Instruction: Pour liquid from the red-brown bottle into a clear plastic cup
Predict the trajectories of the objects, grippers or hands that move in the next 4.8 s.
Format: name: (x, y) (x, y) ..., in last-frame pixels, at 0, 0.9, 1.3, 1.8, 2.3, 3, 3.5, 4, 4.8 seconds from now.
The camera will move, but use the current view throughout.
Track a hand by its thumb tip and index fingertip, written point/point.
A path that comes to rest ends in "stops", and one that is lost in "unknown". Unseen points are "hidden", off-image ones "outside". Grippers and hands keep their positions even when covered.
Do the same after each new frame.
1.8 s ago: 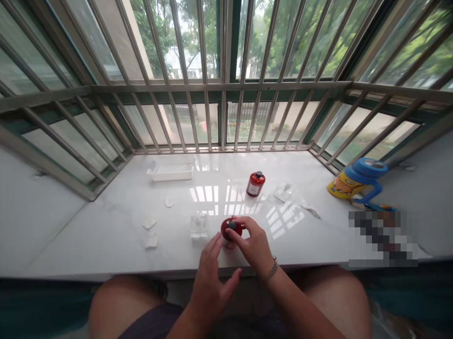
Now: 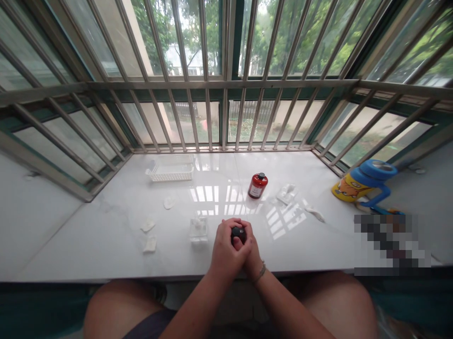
red-brown bottle: (238, 236) (236, 237) (237, 238) (237, 238) (237, 237) (241, 237) (239, 235) (237, 232) (230, 229)
small black bottle cap: (239, 232) (237, 230) (238, 231) (238, 231) (238, 230) (242, 232) (238, 228) (238, 237) (237, 258)
left hand: (245, 241)/(241, 229) (247, 241)/(235, 227) (247, 242)/(238, 225) (247, 242)/(237, 225) (246, 242)/(237, 225) (246, 240)/(245, 222) (245, 242)/(250, 224) (226, 267)/(230, 231) (203, 257)/(237, 240)

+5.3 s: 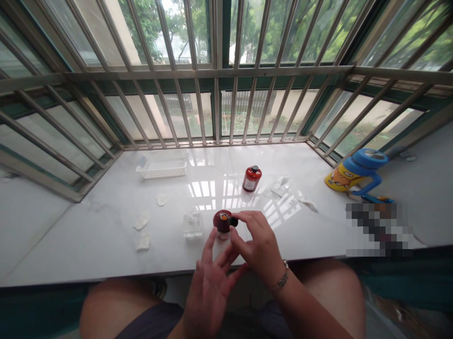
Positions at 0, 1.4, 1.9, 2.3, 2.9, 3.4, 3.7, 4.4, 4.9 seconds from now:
small black bottle cap: (234, 222) (252, 207) stops
clear square plastic cup: (193, 225) (193, 225) (193, 225) (192, 222) (193, 231) (198, 242) (207, 250) (229, 255) (232, 252)
crumpled white tissue: (192, 221) (192, 221) (192, 221) (192, 219) (192, 228) (197, 239) (206, 247) (232, 253) (234, 248)
left hand: (195, 254)/(217, 229) (206, 256)/(203, 246) (197, 226)/(184, 214) (198, 224)/(194, 212) (202, 238)/(193, 219) (206, 250)/(198, 228) (213, 259)/(207, 239) (228, 266)/(230, 244) (229, 257)/(231, 240)
right hand: (234, 228)/(231, 217) (254, 221)/(252, 219) (235, 266)/(234, 268) (230, 282)/(228, 285) (224, 290)/(220, 291) (225, 282)/(221, 282) (223, 270)/(220, 262) (227, 256)/(229, 252) (229, 248)/(235, 239)

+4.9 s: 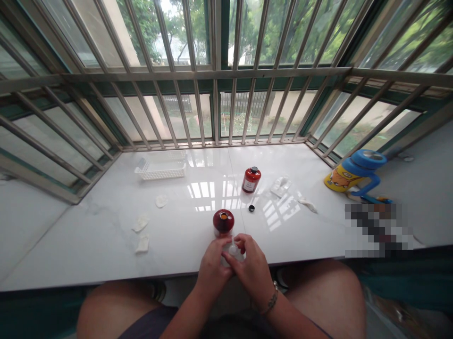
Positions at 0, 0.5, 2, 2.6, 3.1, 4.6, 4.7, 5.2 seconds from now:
clear square plastic cup: (232, 254) (231, 248) (228, 242) stops
crumpled white tissue: (234, 250) (232, 244) (231, 238) (231, 238) (240, 240) (245, 251) (241, 251) (261, 248)
left hand: (229, 259)/(231, 241) (228, 255)/(230, 238) (238, 251)/(227, 235) (234, 251)/(224, 235) (235, 252)/(225, 235) (234, 255)/(226, 236) (234, 254)/(226, 236) (240, 255)/(226, 236)
right hand: (229, 250)/(235, 241) (229, 245)/(234, 235) (244, 254)/(240, 251) (230, 246)/(232, 233) (239, 246)/(241, 234) (244, 254)/(243, 243) (244, 255)/(243, 244) (257, 249)/(259, 239)

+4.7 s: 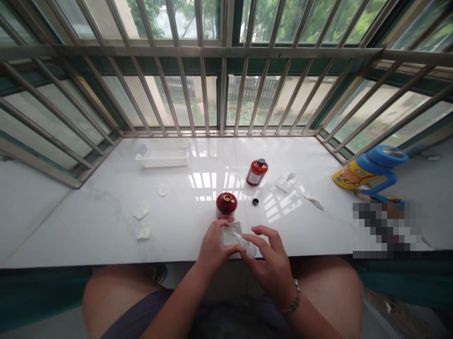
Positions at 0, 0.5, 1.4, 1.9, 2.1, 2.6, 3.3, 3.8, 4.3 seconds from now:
red-brown bottle: (226, 205) (226, 205) (226, 205) (226, 205) (226, 205) (226, 205) (226, 205) (226, 205) (219, 215)
clear square plastic cup: (231, 234) (232, 235) (231, 235) (232, 235) (232, 235) (231, 236) (240, 238) (256, 230) (255, 229)
crumpled white tissue: (246, 246) (268, 244) (303, 202) (306, 200) stops
left hand: (236, 246)/(228, 228) (242, 247)/(228, 228) (241, 247)/(227, 228) (241, 247)/(228, 229) (240, 246)/(229, 230) (228, 249)/(225, 228) (220, 231)/(219, 225) (228, 209)/(226, 190) (228, 218)/(222, 204)
right hand: (247, 249)/(247, 238) (261, 243)/(264, 234) (315, 208)/(306, 198) (293, 218)/(292, 211) (262, 235)/(258, 227) (233, 252)/(238, 223) (236, 248)/(244, 220) (249, 237)/(262, 214) (245, 238)/(260, 214)

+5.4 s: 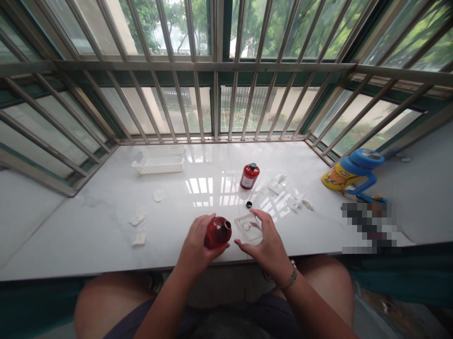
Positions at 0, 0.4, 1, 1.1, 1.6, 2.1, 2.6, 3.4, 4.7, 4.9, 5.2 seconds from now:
clear square plastic cup: (248, 230) (246, 228) (244, 223) (244, 222) (243, 221) stops
right hand: (239, 240)/(251, 211) (240, 236)/(248, 209) (245, 230)/(246, 204) (245, 229)/(246, 204) (247, 229)/(242, 202) (248, 229)/(241, 201) (247, 228)/(240, 201) (248, 229)/(240, 202) (248, 227)/(236, 201) stops

